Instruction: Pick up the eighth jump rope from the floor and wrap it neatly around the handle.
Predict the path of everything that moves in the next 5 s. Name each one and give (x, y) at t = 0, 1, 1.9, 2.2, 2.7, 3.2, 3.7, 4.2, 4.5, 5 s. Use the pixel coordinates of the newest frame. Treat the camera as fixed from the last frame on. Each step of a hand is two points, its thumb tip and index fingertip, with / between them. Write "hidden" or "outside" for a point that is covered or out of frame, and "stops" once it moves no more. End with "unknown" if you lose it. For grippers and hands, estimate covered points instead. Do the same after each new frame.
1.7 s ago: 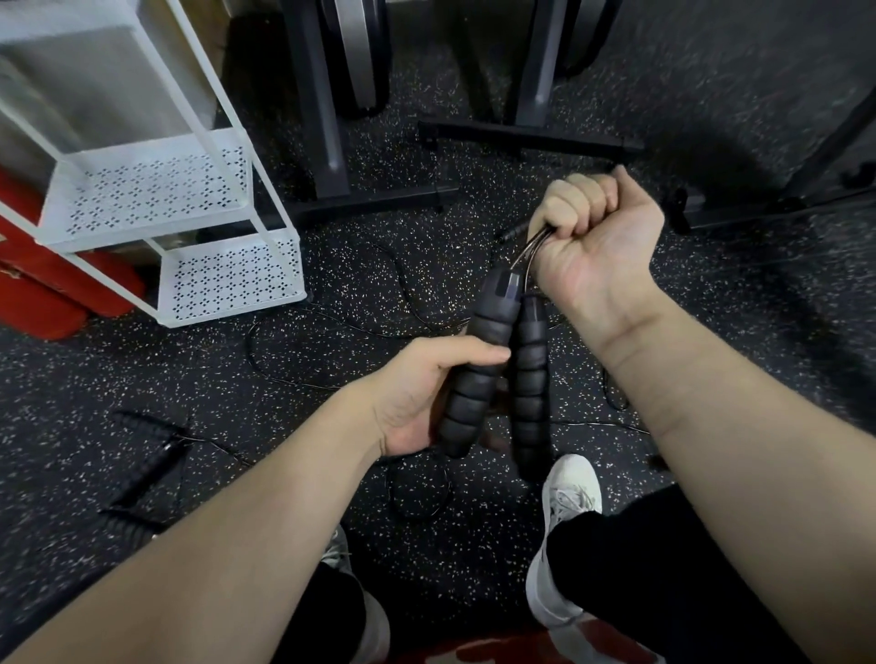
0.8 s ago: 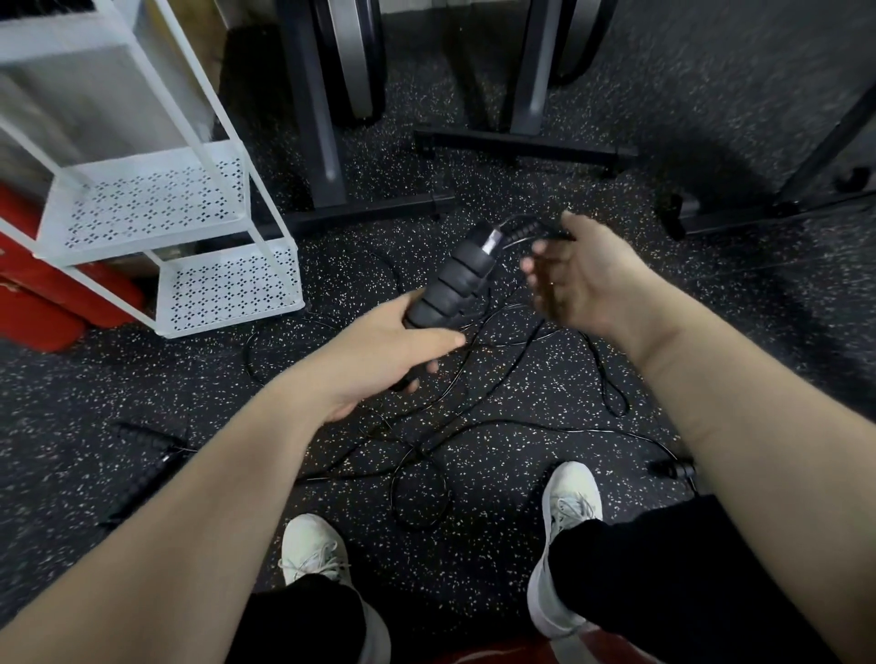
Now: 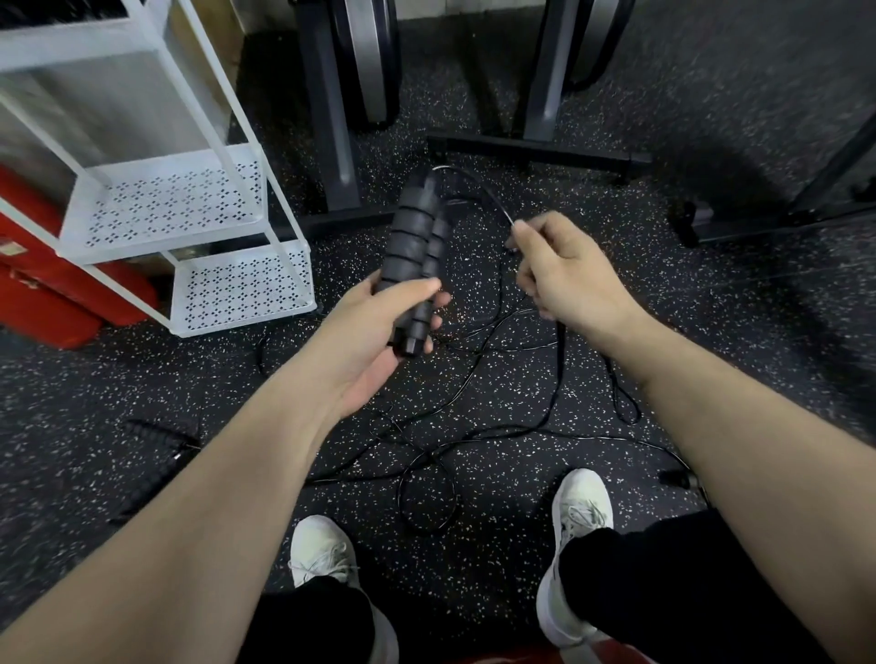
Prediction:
black jump rope with foam handles: (416, 260) (359, 272) (393, 262) (443, 289) (506, 366) (481, 408) (421, 393) (424, 298) (424, 285) (436, 256)
left hand: (438, 288)/(435, 272) (404, 282)/(407, 292) (409, 296)/(437, 292) (456, 357)/(475, 343) (481, 433)/(494, 375) (454, 450)/(443, 349) (450, 390)/(444, 384) (444, 335)/(438, 313) (455, 338)/(449, 296) (443, 276)/(458, 280)
right hand: (514, 223)/(507, 243) (421, 323)/(389, 294) (507, 326)/(491, 346) (490, 319)/(538, 334) (517, 330)/(528, 342) (441, 353)/(459, 355) (412, 340)/(413, 365) (421, 313)/(441, 280) (433, 304)/(451, 298) (451, 276)/(445, 292)

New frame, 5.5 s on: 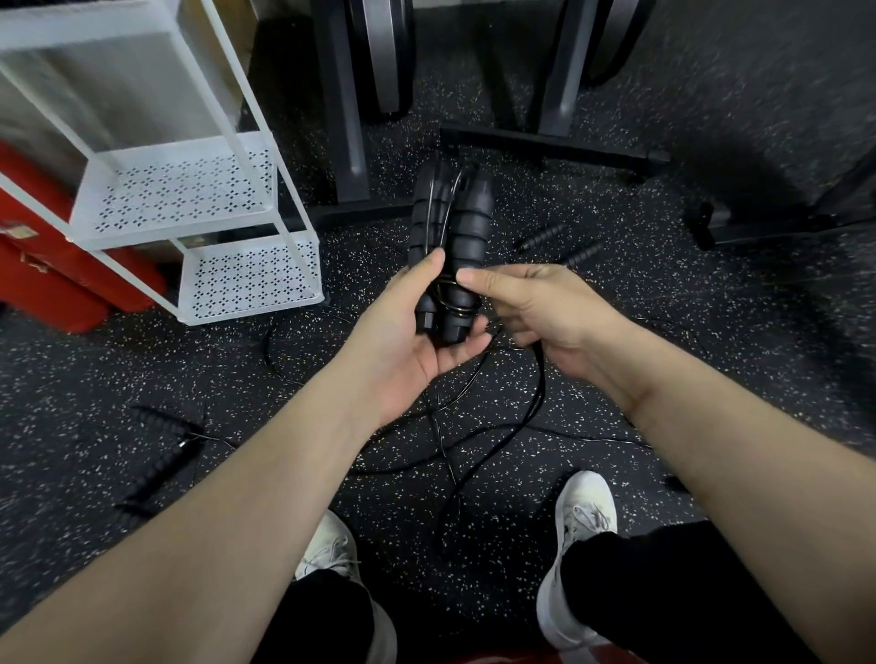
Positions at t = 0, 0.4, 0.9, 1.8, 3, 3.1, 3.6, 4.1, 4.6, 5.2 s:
black jump rope with foam handles: (449, 252) (451, 243) (414, 233) (496, 344) (432, 320) (436, 312) (435, 281) (449, 283) (421, 243) (411, 245)
left hand: (448, 253)/(465, 278) (439, 250)/(447, 262) (391, 238)/(426, 260) (472, 313)/(478, 357) (431, 299)/(413, 304) (428, 290)/(415, 295) (416, 276)/(441, 290) (433, 247)/(471, 293) (398, 225)/(443, 250) (391, 232)/(435, 275)
right hand: (458, 274)/(458, 285) (458, 276)/(451, 279) (473, 283)/(473, 320) (529, 332)/(532, 333) (464, 285)/(465, 326) (461, 279)/(467, 332) (451, 276)/(464, 317) (466, 286)/(486, 326) (479, 295)/(470, 324) (484, 302)/(486, 325)

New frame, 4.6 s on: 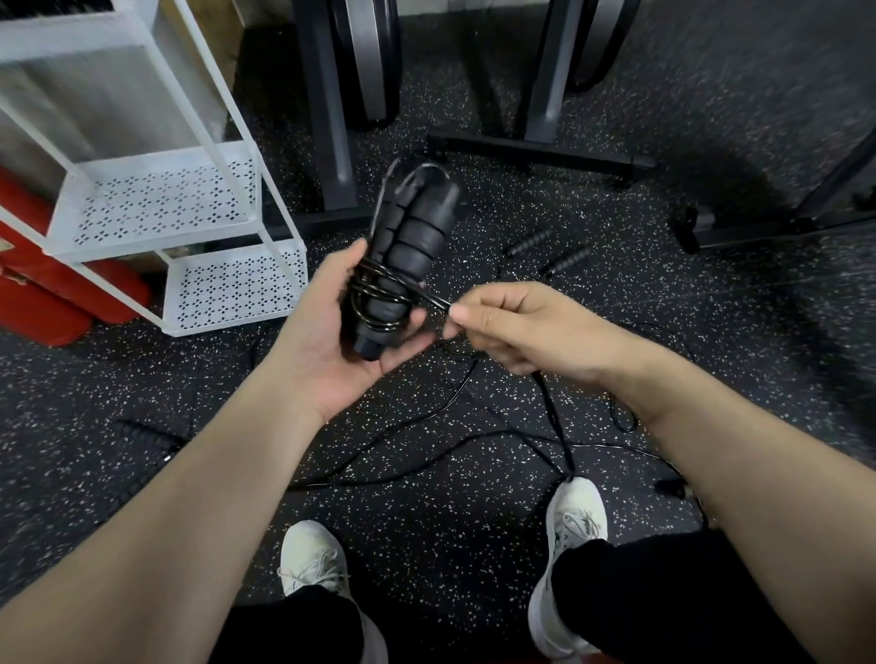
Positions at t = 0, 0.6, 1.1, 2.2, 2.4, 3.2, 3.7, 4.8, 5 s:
black jump rope with foam handles: (398, 260) (387, 262) (463, 375) (439, 392) (431, 389) (416, 322) (420, 322) (354, 273) (392, 291)
left hand: (376, 242)/(422, 265) (367, 250)/(411, 293) (450, 355)/(432, 362) (441, 369)/(429, 364) (430, 360)/(421, 357) (405, 298)/(434, 309) (429, 287)/(441, 308) (348, 250)/(397, 267) (388, 270)/(432, 296)
right hand: (457, 312)/(449, 341) (462, 318)/(466, 341) (486, 337)/(484, 350) (450, 316)/(476, 355) (435, 334)/(458, 361) (441, 290)/(463, 328) (436, 293)/(472, 339) (449, 313)/(476, 347) (445, 322)/(485, 349)

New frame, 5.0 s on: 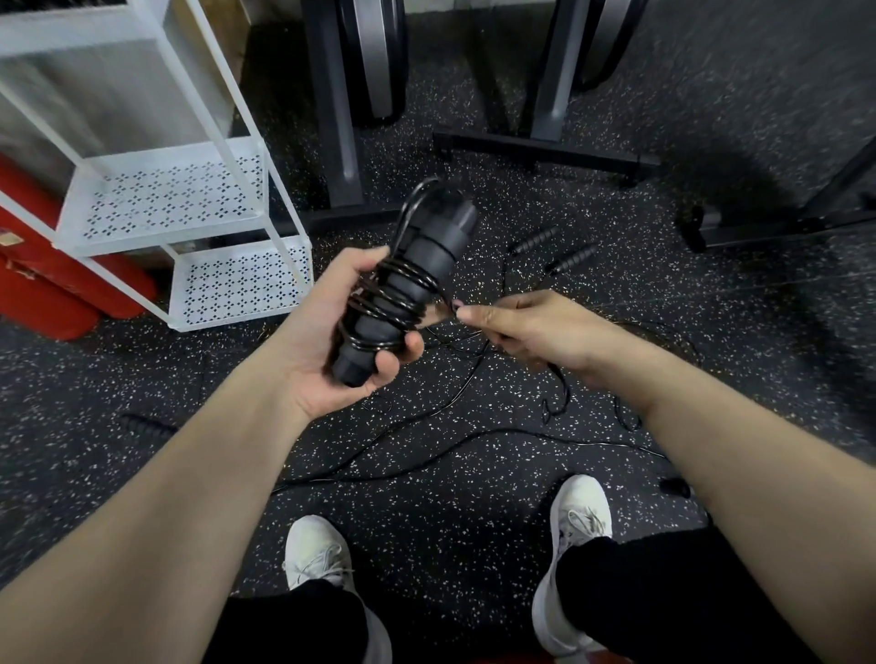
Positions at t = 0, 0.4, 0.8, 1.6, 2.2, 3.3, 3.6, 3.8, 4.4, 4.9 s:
black jump rope with foam handles: (402, 283) (454, 360) (469, 391) (438, 373) (432, 367) (398, 314) (376, 304) (347, 286) (437, 365) (437, 448)
left hand: (399, 262)/(441, 289) (460, 335)/(492, 352) (483, 390)/(473, 356) (452, 383)/(441, 367) (453, 343)/(458, 346) (401, 276)/(430, 298) (379, 265)/(435, 277) (343, 249)/(415, 252) (455, 324)/(492, 364) (481, 428)/(471, 410)
right hand: (455, 314)/(494, 342) (510, 334)/(506, 341) (496, 338)/(490, 347) (461, 321)/(494, 381) (439, 318)/(470, 358) (476, 303)/(480, 341) (486, 309)/(493, 344) (489, 308)/(472, 333) (485, 323)/(493, 342) (451, 381)/(470, 362)

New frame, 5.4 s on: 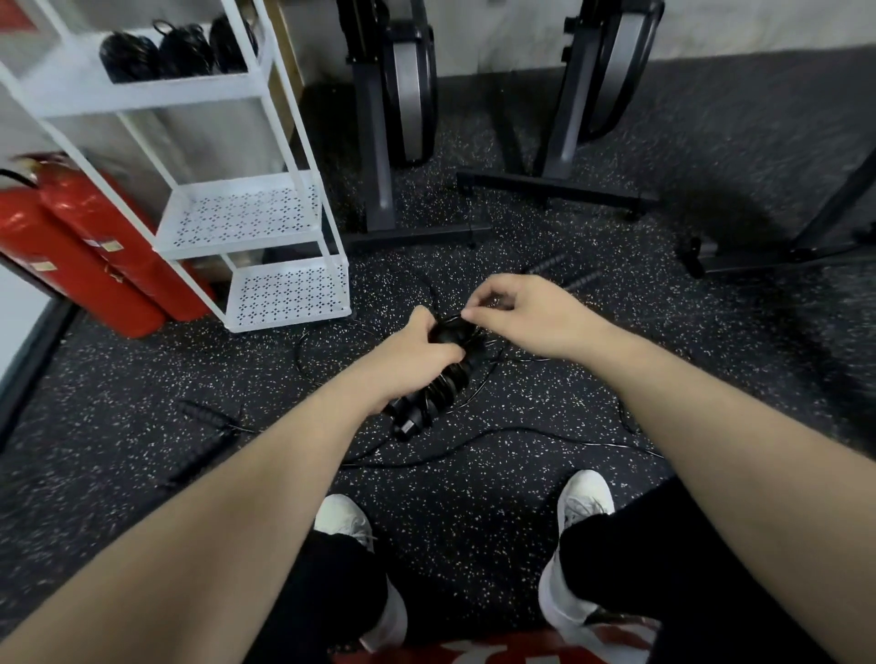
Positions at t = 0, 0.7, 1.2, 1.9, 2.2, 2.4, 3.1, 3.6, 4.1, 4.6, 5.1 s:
black jump rope with foam handles: (438, 381) (419, 384) (383, 406) (311, 419) (365, 425) (415, 477) (463, 474) (450, 446) (430, 453) (428, 413) (466, 420)
left hand: (464, 348)/(445, 339) (425, 290)/(452, 355) (403, 309)/(431, 370) (309, 330)/(406, 373) (396, 352)/(448, 421) (474, 457)/(455, 441) (511, 411)/(490, 402) (466, 385)/(470, 406) (415, 367)/(469, 428) (427, 362)/(405, 356) (500, 425)/(475, 389)
right hand: (463, 307)/(468, 315) (457, 319)/(487, 371) (509, 359)/(542, 410) (495, 425)/(490, 445) (471, 378)/(503, 384) (484, 381)/(507, 373) (476, 399)/(464, 395) (456, 375)/(467, 366) (472, 412)/(502, 408) (503, 349)/(515, 320) (534, 386)/(533, 374)

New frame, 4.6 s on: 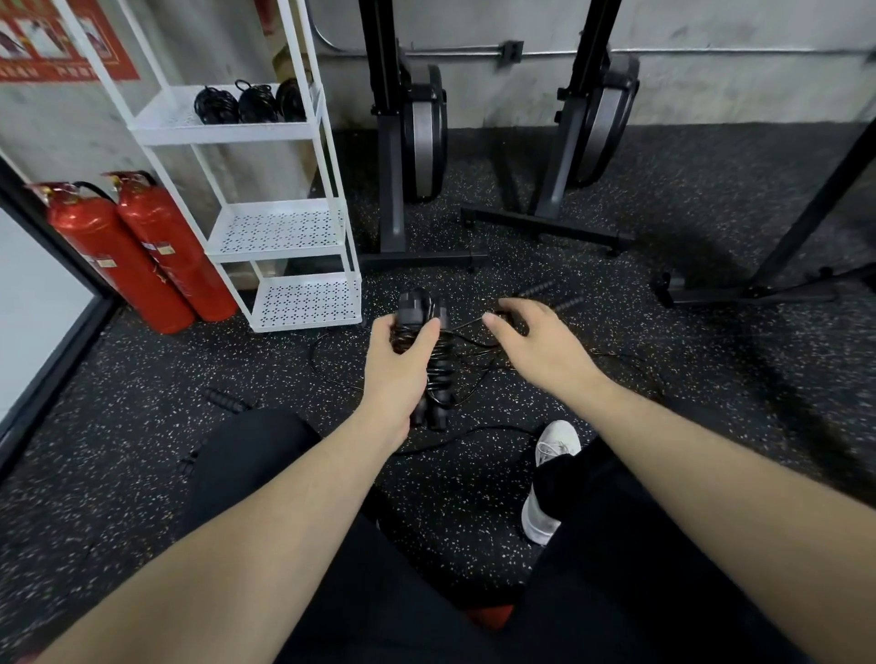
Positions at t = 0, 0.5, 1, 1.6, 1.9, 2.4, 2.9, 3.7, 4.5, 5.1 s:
black jump rope with foam handles: (431, 359) (458, 369) (458, 392) (453, 400) (455, 403) (456, 407) (454, 410) (467, 400) (475, 367) (477, 362)
left hand: (433, 317)/(418, 316) (481, 366)/(465, 339) (472, 364)/(463, 346) (464, 359)/(463, 356) (449, 355)/(457, 356) (456, 366)/(467, 367) (462, 362)/(474, 360) (471, 360)/(473, 353) (490, 377)/(471, 344) (485, 369)/(470, 344)
right hand: (485, 313)/(497, 301) (509, 350)/(509, 344) (515, 334)/(503, 328) (491, 366)/(484, 348) (485, 372)/(478, 353) (481, 368)/(476, 353) (482, 364)/(482, 358) (492, 359)/(498, 342) (486, 359)/(496, 356) (487, 350)/(483, 354)

